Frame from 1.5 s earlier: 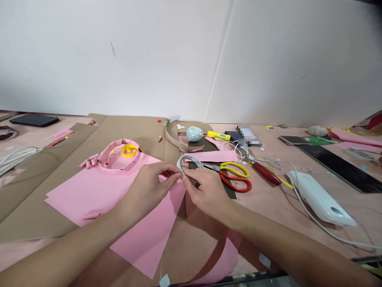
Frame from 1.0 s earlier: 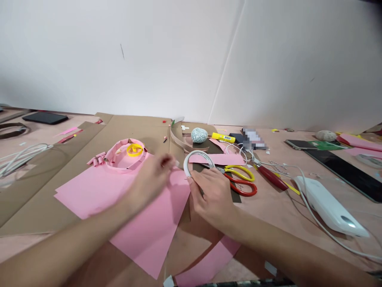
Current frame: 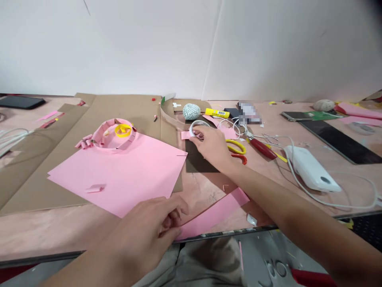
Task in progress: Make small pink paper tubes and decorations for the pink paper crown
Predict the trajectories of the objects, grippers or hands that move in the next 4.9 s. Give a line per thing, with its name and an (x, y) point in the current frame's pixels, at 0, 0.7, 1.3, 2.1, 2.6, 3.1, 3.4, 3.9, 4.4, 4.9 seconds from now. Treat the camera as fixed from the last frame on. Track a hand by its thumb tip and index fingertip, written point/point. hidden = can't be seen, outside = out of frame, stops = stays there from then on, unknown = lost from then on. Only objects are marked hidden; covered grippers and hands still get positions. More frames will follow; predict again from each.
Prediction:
long pink paper strip: (212, 215) (201, 177) (196, 162) (179, 185) (167, 192) (173, 194) (173, 195) (172, 195) (167, 197) (164, 199)
small white piece of tape: (170, 144) (176, 159) (164, 133) (168, 149) (167, 150) (165, 149) (168, 151) stops
left hand: (178, 228)/(181, 230) (166, 166)/(175, 164) (162, 130)/(164, 140) (169, 146)/(160, 135) (168, 145)/(161, 143) (164, 147)/(156, 144) (167, 149)/(159, 148) (168, 148)/(160, 149) (166, 149)/(161, 149) (165, 150)/(161, 151)
right hand: (193, 136)/(192, 137) (179, 167)/(190, 176) (182, 142)/(186, 142) (175, 154)/(177, 140) (170, 152)/(172, 157) (170, 159)/(169, 158) (170, 156)/(168, 155) (171, 153)/(172, 156) (170, 157)/(169, 156) (169, 158)/(168, 157)

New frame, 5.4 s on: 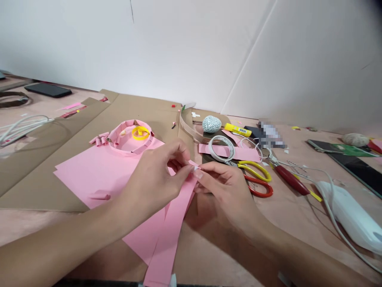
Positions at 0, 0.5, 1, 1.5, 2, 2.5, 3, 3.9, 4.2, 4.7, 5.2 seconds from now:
long pink paper strip: (173, 224) (173, 218) (192, 217) (191, 218) (201, 221) (208, 221) (220, 223) (223, 225) stops
left hand: (193, 166)/(191, 167) (193, 165)/(195, 156) (206, 165)/(203, 173) (199, 165)/(195, 181) (194, 157)/(192, 174) (201, 163)/(193, 180) (194, 165)/(200, 166) (197, 170)/(203, 177) stops
right hand: (194, 172)/(192, 175) (202, 166)/(194, 169) (203, 167)/(196, 173) (202, 169)/(201, 179) (204, 176)/(206, 185) (205, 174)/(203, 178) (205, 173)/(202, 176) (207, 178)/(199, 182) stops

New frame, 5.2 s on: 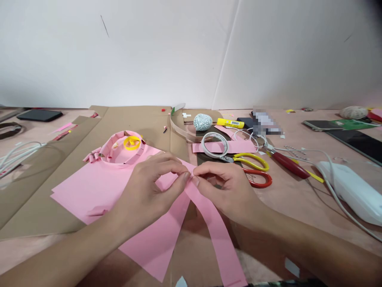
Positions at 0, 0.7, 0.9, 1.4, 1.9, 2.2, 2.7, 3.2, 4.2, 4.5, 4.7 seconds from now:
long pink paper strip: (217, 227) (218, 228) (219, 229) (219, 227) (221, 211) (207, 191) (213, 158) (220, 150) (207, 144) (185, 218) (183, 230)
small white piece of tape: hidden hidden hidden (183, 173) (170, 154) (159, 148) (222, 173) (222, 173) (222, 173) (222, 173) hidden
left hand: (187, 175)/(193, 180) (181, 178)/(187, 184) (182, 178)/(186, 184) (176, 172)/(179, 179) (162, 152)/(164, 159) (156, 146)/(145, 138) (172, 181)/(163, 190) (202, 223)/(198, 230) (171, 145)/(166, 161) (179, 156)/(180, 161) (192, 176)/(183, 177)
right hand: (197, 180)/(190, 187) (196, 183)/(189, 189) (196, 183)/(189, 187) (195, 180)/(190, 183) (205, 165)/(203, 169) (210, 148)/(209, 152) (237, 129)/(238, 132) (242, 125)/(245, 129) (265, 116)/(249, 133) (250, 117)/(244, 134) (188, 169)/(190, 178)

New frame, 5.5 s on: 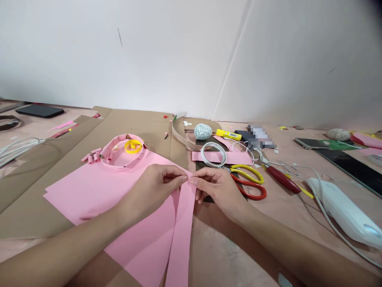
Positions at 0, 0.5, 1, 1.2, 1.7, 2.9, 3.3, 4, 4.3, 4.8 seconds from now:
long pink paper strip: (183, 231) (182, 226) (183, 227) (184, 223) (194, 227) (190, 235) (195, 236) (199, 226) (201, 223) (214, 216)
left hand: (188, 175)/(189, 187) (188, 176)/(195, 178) (188, 177)/(193, 182) (188, 178)/(192, 183) (188, 177)/(191, 182) (189, 177)/(192, 181) (189, 177)/(191, 181) (190, 176)/(191, 178) (188, 172)/(193, 178) (193, 182)/(193, 175)
right hand: (188, 179)/(190, 183) (189, 177)/(188, 180) (189, 177)/(187, 180) (188, 176)/(187, 182) (189, 175)/(187, 179) (191, 177)/(189, 179) (191, 178)/(189, 177) (191, 175)/(189, 178) (192, 176)/(191, 176) (195, 179)/(194, 176)

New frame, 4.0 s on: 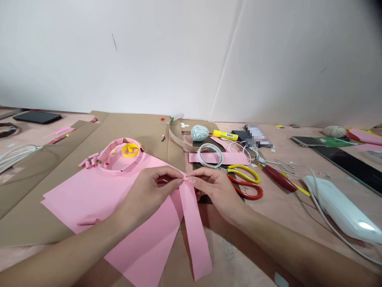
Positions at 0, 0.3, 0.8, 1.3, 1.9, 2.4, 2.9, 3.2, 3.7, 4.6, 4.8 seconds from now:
long pink paper strip: (195, 227) (197, 225) (209, 217) (193, 221) (191, 217) (209, 207) (207, 207) (207, 209) (205, 214) (181, 213) (184, 214)
left hand: (186, 178)/(187, 180) (184, 174)/(189, 180) (188, 184)/(189, 177) (185, 178)/(190, 179) (184, 178)/(187, 180) (186, 200)/(197, 184) (183, 203)/(188, 194) (180, 202)/(184, 197) (180, 200)/(192, 191) (182, 179)/(187, 181) (183, 180)/(188, 182)
right hand: (187, 177)/(185, 180) (188, 178)/(187, 178) (191, 181)/(190, 178) (188, 178)/(186, 178) (186, 180)/(186, 179) (188, 188)/(184, 169) (184, 193)/(181, 175) (181, 195)/(179, 183) (183, 191)/(183, 189) (187, 179)/(186, 180) (186, 181)/(186, 181)

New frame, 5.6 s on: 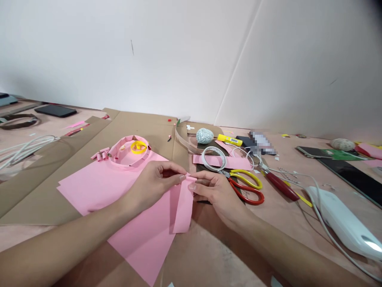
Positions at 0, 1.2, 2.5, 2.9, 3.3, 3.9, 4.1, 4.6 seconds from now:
long pink paper strip: (185, 204) (188, 200) (191, 197) (198, 196) (202, 198) (197, 200) (196, 200) (196, 195)
left hand: (187, 175)/(188, 177) (191, 177)/(192, 179) (191, 179)/(192, 177) (193, 179)/(196, 177) (191, 194)/(201, 181) (181, 193)/(183, 192) (181, 192)/(181, 193) (185, 188)/(195, 180)
right hand: (187, 186)/(186, 178) (191, 178)/(189, 177) (194, 176)/(193, 175) (195, 175)/(194, 172) (193, 182)/(191, 168) (185, 192)/(184, 179) (183, 192)/(181, 182) (188, 182)/(187, 180)

